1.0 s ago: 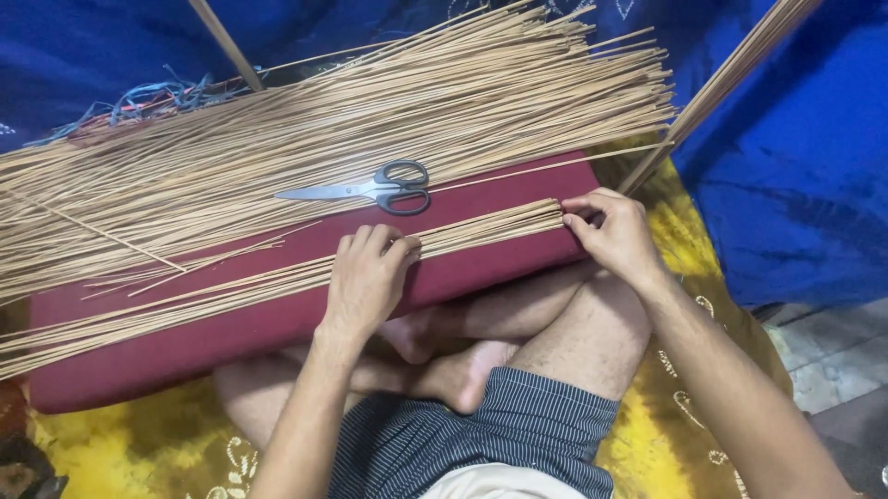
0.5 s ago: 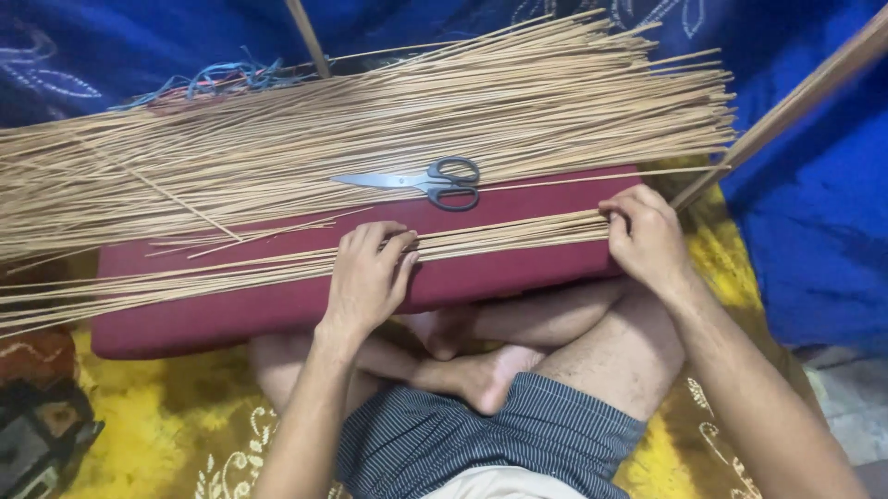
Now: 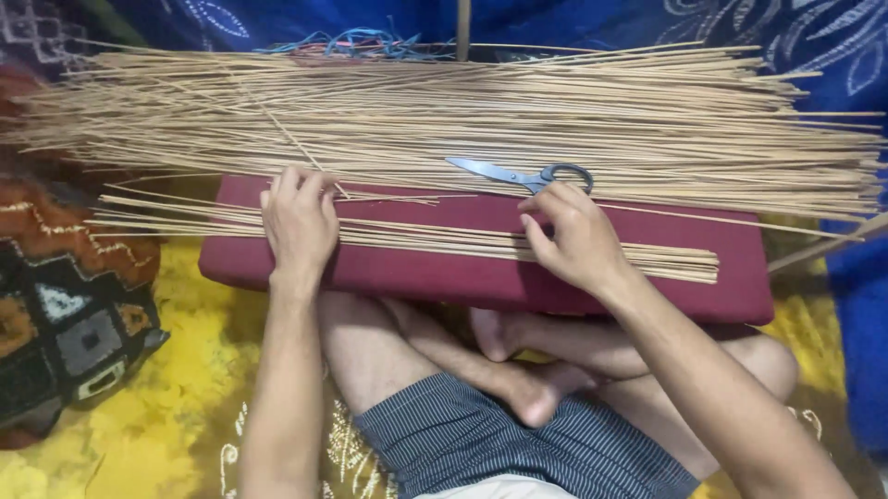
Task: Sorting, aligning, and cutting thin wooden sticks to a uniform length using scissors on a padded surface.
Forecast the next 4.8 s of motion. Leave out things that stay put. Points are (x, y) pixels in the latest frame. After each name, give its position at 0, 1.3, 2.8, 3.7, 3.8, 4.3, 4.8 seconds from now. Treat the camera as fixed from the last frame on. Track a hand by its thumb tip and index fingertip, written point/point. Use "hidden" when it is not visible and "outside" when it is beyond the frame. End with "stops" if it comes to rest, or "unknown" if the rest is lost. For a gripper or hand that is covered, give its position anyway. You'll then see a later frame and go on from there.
scissors with dark handles: (530, 180) (541, 186) (580, 206) stops
long thin wooden stick: (465, 191) (463, 188) (385, 190) (411, 216) (412, 218) (396, 216) (399, 219)
left hand: (330, 194)/(335, 185) (425, 184)/(424, 181) (428, 199)/(431, 195) (548, 257)/(560, 214) (578, 254)/(591, 230) (548, 239)/(555, 233) (551, 255)/(548, 240)
right hand: (527, 222)/(523, 212) (559, 210)/(567, 175) (604, 221)/(607, 218) (620, 252)/(619, 249) (606, 261)/(609, 262) (734, 255)/(732, 244) (736, 259)/(738, 253)

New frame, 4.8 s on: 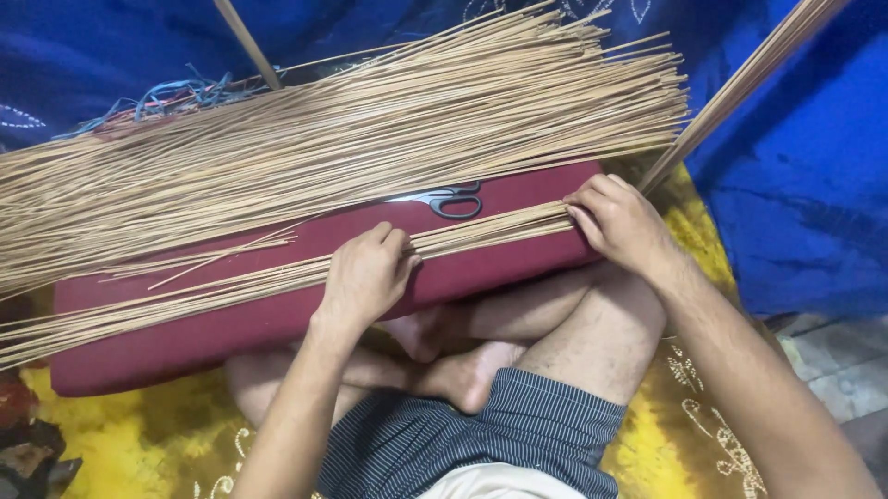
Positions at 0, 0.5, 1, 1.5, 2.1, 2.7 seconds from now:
long thin wooden stick: (277, 268) (284, 267) (290, 254) (301, 268) (299, 280) (294, 292)
left hand: (411, 261)/(402, 249) (405, 255)/(403, 251) (400, 249)/(393, 240) (404, 252)/(406, 261) (403, 256)/(396, 276) (397, 267)/(404, 271)
right hand: (570, 211)/(571, 205) (573, 214)/(572, 207) (589, 208)/(580, 202) (592, 198)/(613, 178) (590, 203)/(604, 184) (632, 193)/(640, 169)

